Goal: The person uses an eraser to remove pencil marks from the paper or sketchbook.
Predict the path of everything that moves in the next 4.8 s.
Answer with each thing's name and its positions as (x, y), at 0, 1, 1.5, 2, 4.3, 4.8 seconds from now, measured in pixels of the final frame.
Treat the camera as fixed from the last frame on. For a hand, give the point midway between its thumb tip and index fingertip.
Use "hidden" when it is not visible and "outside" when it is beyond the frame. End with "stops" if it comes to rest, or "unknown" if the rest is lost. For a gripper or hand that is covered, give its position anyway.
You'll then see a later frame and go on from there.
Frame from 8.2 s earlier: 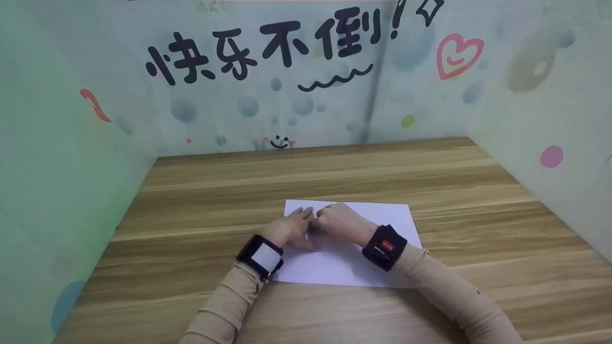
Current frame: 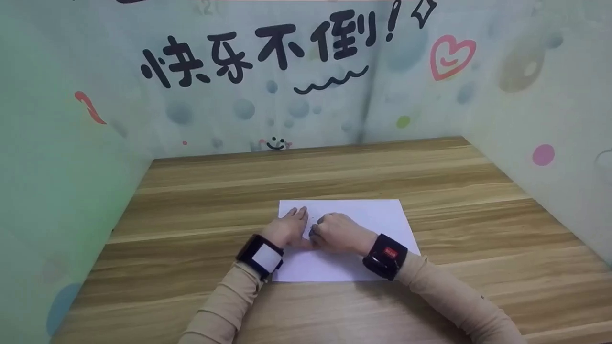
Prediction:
small dark eraser: hidden (324, 228) (320, 232) (317, 235) hidden (333, 218)

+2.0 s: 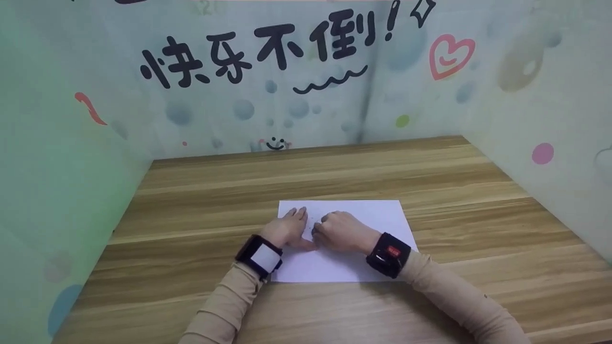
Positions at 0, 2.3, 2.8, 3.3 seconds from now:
small dark eraser: (317, 235) hidden (333, 217) (323, 229)

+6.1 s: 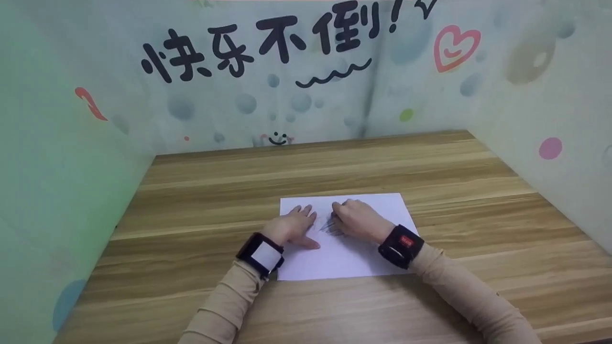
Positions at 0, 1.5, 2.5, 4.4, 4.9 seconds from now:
small dark eraser: (336, 214) (331, 229) (315, 230) hidden (328, 208)
right hand: (330, 214) (329, 226) (318, 227) unknown

